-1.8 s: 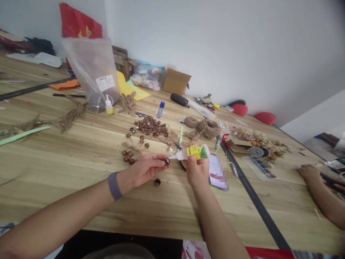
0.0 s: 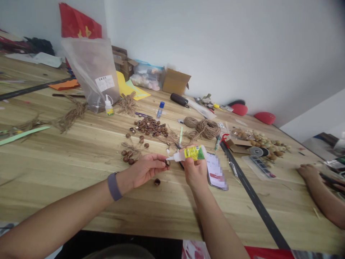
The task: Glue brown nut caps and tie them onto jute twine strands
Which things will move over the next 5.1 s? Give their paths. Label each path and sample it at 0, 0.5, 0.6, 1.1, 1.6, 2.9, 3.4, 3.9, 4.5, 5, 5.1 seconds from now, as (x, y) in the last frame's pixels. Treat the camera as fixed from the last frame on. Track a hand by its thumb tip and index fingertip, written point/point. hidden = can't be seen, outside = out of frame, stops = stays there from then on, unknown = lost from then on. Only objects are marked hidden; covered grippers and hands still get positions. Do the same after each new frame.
white glue bottle with yellow-green label: (190, 153) (191, 152) (191, 152) (192, 152) (192, 152) (192, 152) (192, 147) (190, 150) stops
brown nut cap: (168, 163) (167, 163) (167, 163) (167, 162) (167, 163) (166, 159) (163, 155) (164, 157) stops
left hand: (167, 165)/(166, 159) (167, 165)/(166, 159) (166, 164)/(166, 159) (167, 164)/(167, 158) (168, 164)/(167, 158) (164, 162)/(166, 155) (162, 158)/(164, 152) (164, 159)/(165, 154) stops
right hand: (186, 156)/(186, 149) (186, 155)/(187, 149) (186, 155)/(187, 149) (187, 154)/(188, 149) (186, 155)/(187, 148) (187, 154)/(189, 147) (191, 148)/(187, 142) (184, 152)/(185, 145) (183, 154)/(185, 146) stops

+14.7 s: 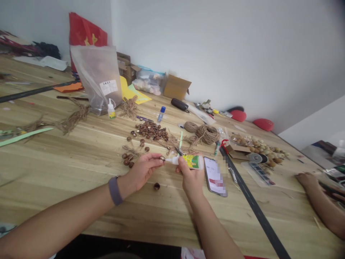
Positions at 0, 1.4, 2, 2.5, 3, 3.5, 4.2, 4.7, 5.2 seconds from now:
right hand: (179, 156)/(188, 159) (181, 157)/(189, 160) (186, 155)/(186, 162) (184, 156)/(186, 161) (185, 157)/(187, 160) (185, 157)/(187, 159) (184, 158)/(189, 158) stops

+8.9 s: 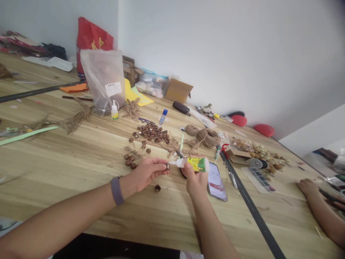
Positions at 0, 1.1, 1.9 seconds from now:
white glue bottle with yellow-green label: (192, 164) (184, 153) (164, 149)
brown nut cap: (168, 166) (156, 166) (152, 168)
left hand: (169, 166)/(168, 163) (153, 169)/(158, 167) (147, 164)/(155, 163)
right hand: (184, 161)/(190, 160) (189, 153)/(189, 155) (159, 153)/(163, 149)

